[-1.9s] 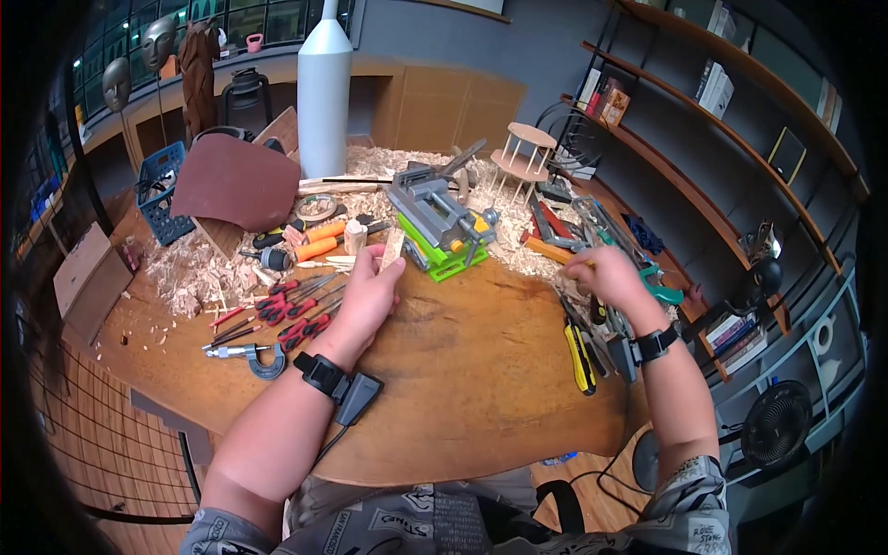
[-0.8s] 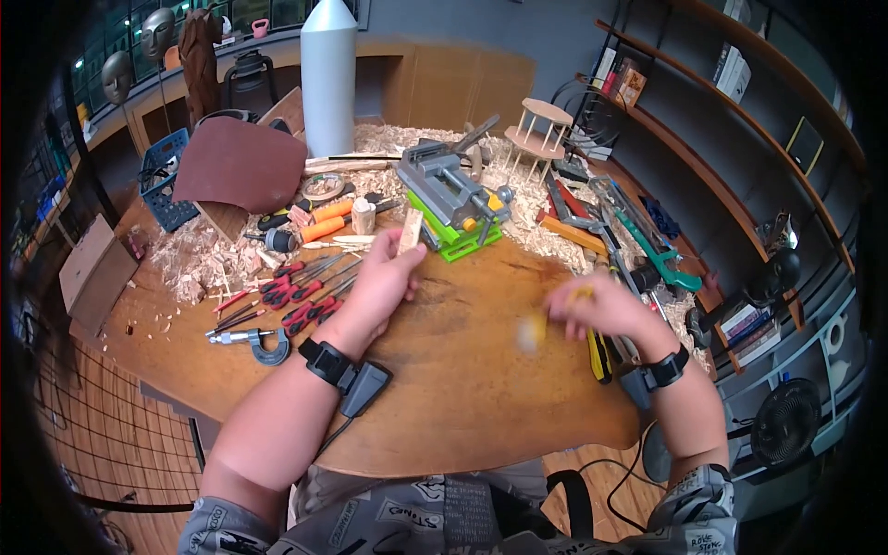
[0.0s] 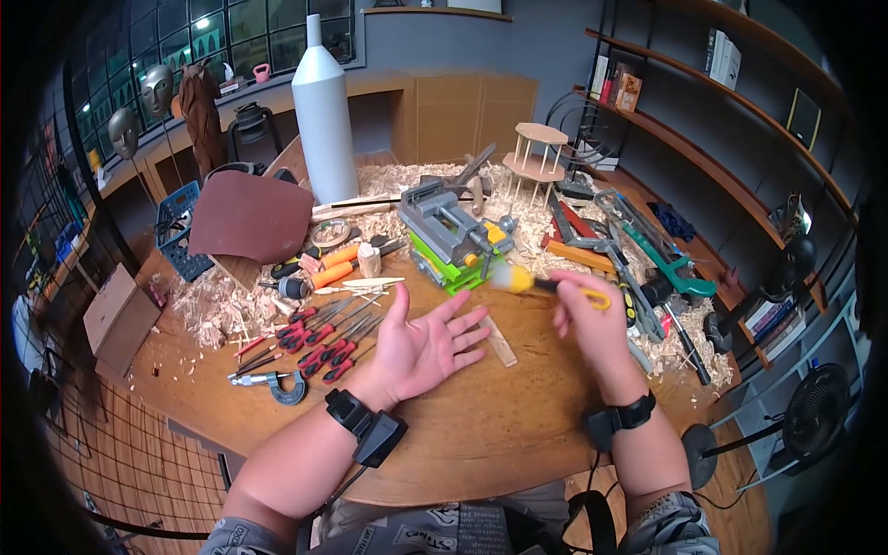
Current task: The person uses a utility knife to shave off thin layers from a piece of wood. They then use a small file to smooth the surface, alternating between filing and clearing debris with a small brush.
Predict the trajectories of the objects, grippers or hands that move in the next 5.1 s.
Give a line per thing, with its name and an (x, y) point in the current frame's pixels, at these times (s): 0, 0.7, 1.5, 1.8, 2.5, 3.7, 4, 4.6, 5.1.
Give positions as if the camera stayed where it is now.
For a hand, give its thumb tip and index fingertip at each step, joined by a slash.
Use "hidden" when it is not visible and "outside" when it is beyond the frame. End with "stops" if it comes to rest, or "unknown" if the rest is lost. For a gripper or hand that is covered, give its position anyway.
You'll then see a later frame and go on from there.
small yellow and black brush: (547, 286) (530, 306) (515, 313) (483, 352) (454, 380) (511, 326) (536, 303) (536, 304) (479, 374)
left hand: (397, 279)/(479, 295) (484, 364)/(479, 296) (373, 271)/(449, 263) (371, 268)/(451, 258) (358, 267)/(432, 246) (369, 277)/(460, 256) (380, 280)/(468, 263) (411, 297)/(484, 286) (397, 286)/(469, 277)
right hand: (560, 286)/(547, 281) (534, 305)/(521, 301) (510, 325)/(499, 319) (501, 343)/(488, 337) (480, 390)/(459, 372) (519, 341)/(509, 340) (531, 322)/(524, 323) (527, 331)/(517, 335) (499, 379)/(483, 366)

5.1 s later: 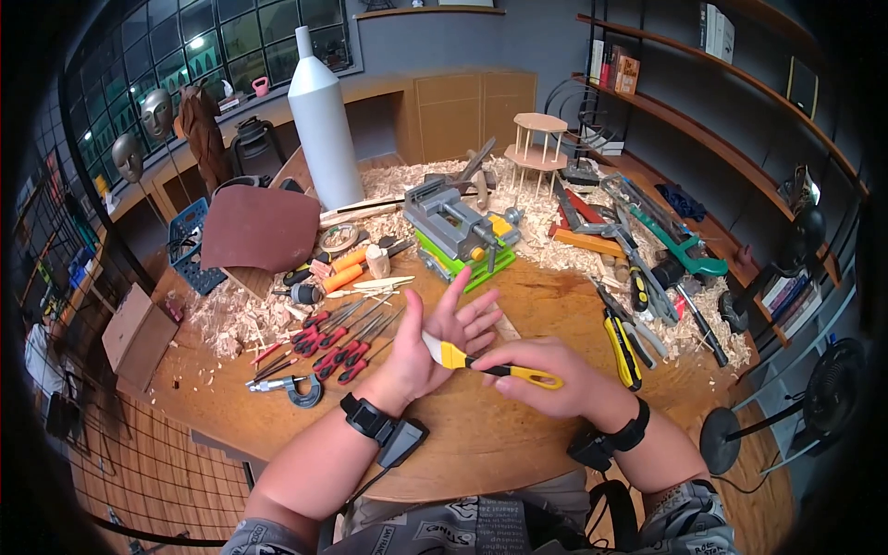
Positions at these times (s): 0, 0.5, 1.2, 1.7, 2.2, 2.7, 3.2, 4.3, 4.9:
small flat wood piece: (506, 329) (506, 329) (506, 329) (506, 329) (506, 329) (506, 329) (506, 329) (506, 329) (480, 333)
small yellow and black brush: (486, 366) (512, 331) (530, 318) (559, 284) (543, 296) (532, 303) (495, 330) (534, 303) (554, 304)
left hand: (401, 284)/(474, 271) (402, 277)/(455, 269) (481, 374)/(510, 301) (502, 386)/(517, 325) (499, 374)/(493, 304) (497, 346)/(461, 267) (402, 278)/(473, 269) (410, 279)/(483, 278) (479, 352)/(457, 328)
right hand: (506, 371)/(490, 359) (514, 366)/(503, 357) (549, 307)/(529, 314) (562, 297)/(555, 288) (549, 294)/(544, 298) (544, 307)/(535, 305) (509, 335)/(499, 324) (555, 290)/(551, 290) (552, 301)/(551, 304)

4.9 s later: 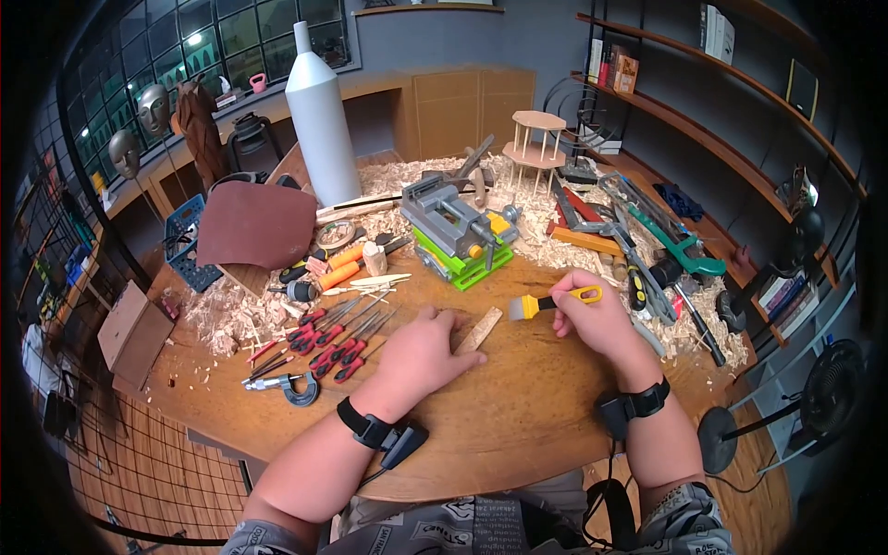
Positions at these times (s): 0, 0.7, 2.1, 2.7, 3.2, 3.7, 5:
small flat wood piece: (479, 332) (475, 334) (469, 322) (486, 285) (438, 256) (413, 251) (475, 350)
small yellow and black brush: (552, 302) (511, 325) (522, 309) (526, 305) (500, 363) (569, 274) (559, 320)
left hand: (477, 350)/(454, 326) (465, 356)/(444, 354) (456, 346)/(445, 334) (455, 318)/(464, 326) (408, 282)/(422, 293) (396, 281)/(407, 277) (467, 363)/(467, 353)
right hand: (551, 300)/(549, 302) (527, 307)/(526, 307) (520, 320)/(518, 316) (536, 314)/(528, 312) (508, 357)/(505, 362) (566, 268)/(565, 263) (587, 319)/(578, 317)

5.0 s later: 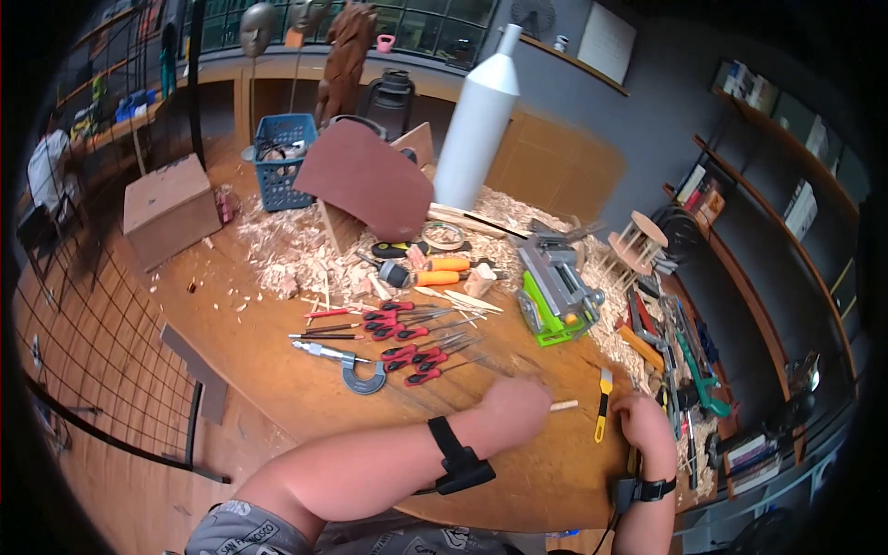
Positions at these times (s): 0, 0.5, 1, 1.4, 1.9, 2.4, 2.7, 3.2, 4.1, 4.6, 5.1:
small yellow and black brush: (604, 404) (614, 399) (636, 408) (641, 429) (649, 417) (640, 419) (637, 408) (635, 439) stops
yellow and black utility knife: (642, 443) (642, 443) (642, 443) (633, 454) (608, 457) (606, 460) (610, 434) (618, 439) stops
left hand: (532, 413)/(532, 403) (537, 420)/(542, 412) (541, 425)/(541, 414) (543, 427)/(540, 411) (543, 426)/(539, 411) (541, 419)/(541, 408) (540, 425)/(542, 410) (539, 430)/(544, 414) (544, 423)/(547, 404) stops
right hand: (627, 412)/(619, 407) (623, 415)/(630, 389) (641, 414)/(644, 396) (627, 440)/(648, 440) (640, 425)/(654, 419) (618, 437)/(636, 431) (604, 434)/(618, 407) (466, 328)/(459, 318) (427, 304)/(422, 302) (424, 291)/(420, 292) (478, 314)/(475, 314)

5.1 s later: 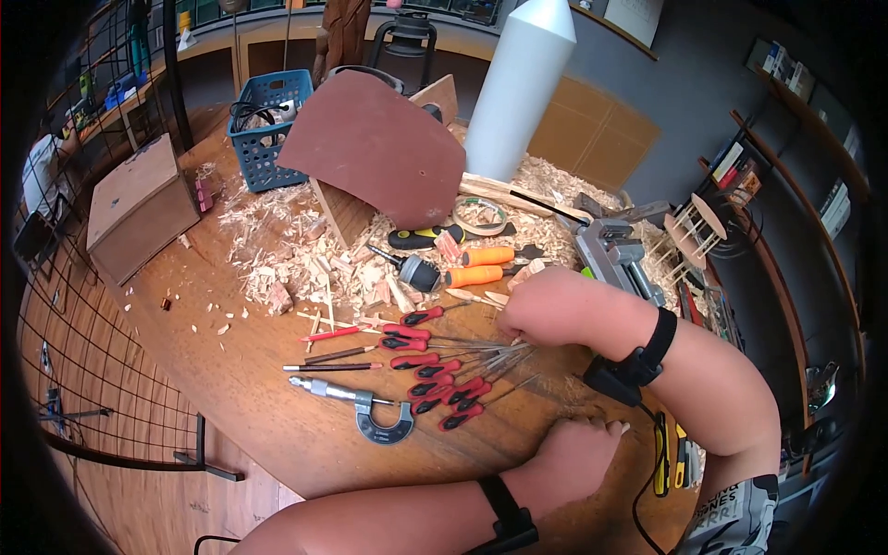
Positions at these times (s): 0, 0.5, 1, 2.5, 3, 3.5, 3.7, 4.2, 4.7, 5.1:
small flat wood piece: (623, 429) (623, 429) hidden (623, 428) hidden hidden hidden hidden (628, 396) (625, 387)
needle file with red and black handle: (426, 344) (426, 344) (426, 344) (426, 344) (426, 344) (426, 344) (434, 346) (582, 380) (789, 396) (695, 418)
left hand: (598, 456)/(602, 437) (596, 460)/(600, 436) (597, 455)/(601, 435) (599, 460)/(601, 430) (599, 456)/(599, 432) (601, 456)/(603, 435) (596, 462)/(600, 439) (606, 444)/(610, 420) (616, 429)/(613, 411) (623, 411)/(629, 388)
right hand: (529, 327)/(525, 325) (519, 296)/(521, 294) (458, 314)/(454, 311) (504, 331)/(503, 330) (489, 327)/(480, 325) (477, 343)/(472, 340) (479, 341)/(480, 339) (454, 358)/(446, 349) (775, 376)/(783, 387) (688, 426)/(686, 426)

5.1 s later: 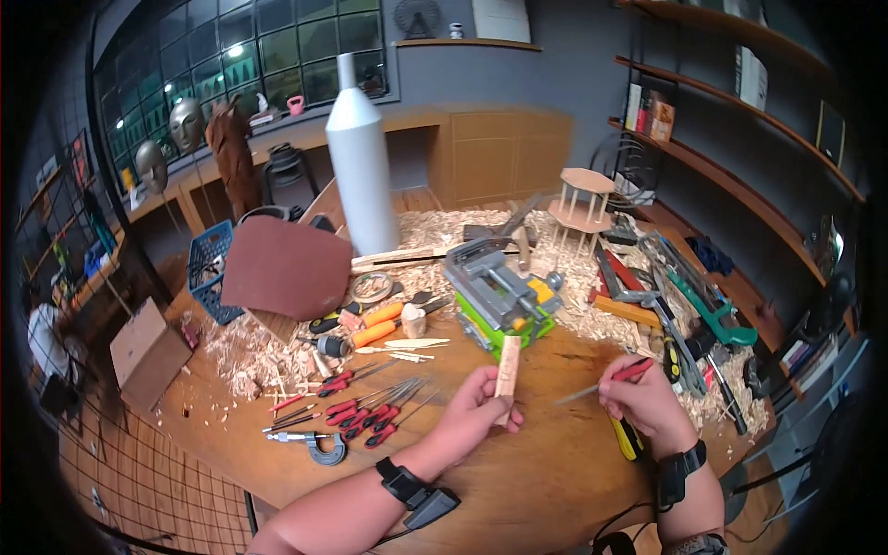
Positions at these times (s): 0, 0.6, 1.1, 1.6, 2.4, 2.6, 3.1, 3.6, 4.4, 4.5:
small flat wood piece: (506, 377) (513, 410) (488, 392) (486, 389) (509, 396) (506, 399) stops
needle file with red and black handle: (612, 379) (641, 389) (573, 388) (566, 399) (552, 395) (541, 425) (539, 415) (537, 414) (537, 416) (542, 409)
left hand: (511, 398)/(514, 376) (521, 426)/(524, 403) (488, 391)/(508, 382) (492, 391)/(502, 380) (521, 422)/(522, 395) (520, 423)/(517, 398) (529, 435)/(525, 405) (528, 428)/(522, 403) (528, 432)/(514, 393) (527, 431)/(514, 392)
right hand: (599, 390)/(598, 390) (650, 372)/(644, 379) (580, 396)/(572, 383) (568, 406)/(564, 391) (560, 406)/(555, 408) (551, 424)/(550, 427) (549, 420)/(562, 424) (552, 414)/(561, 418) stops

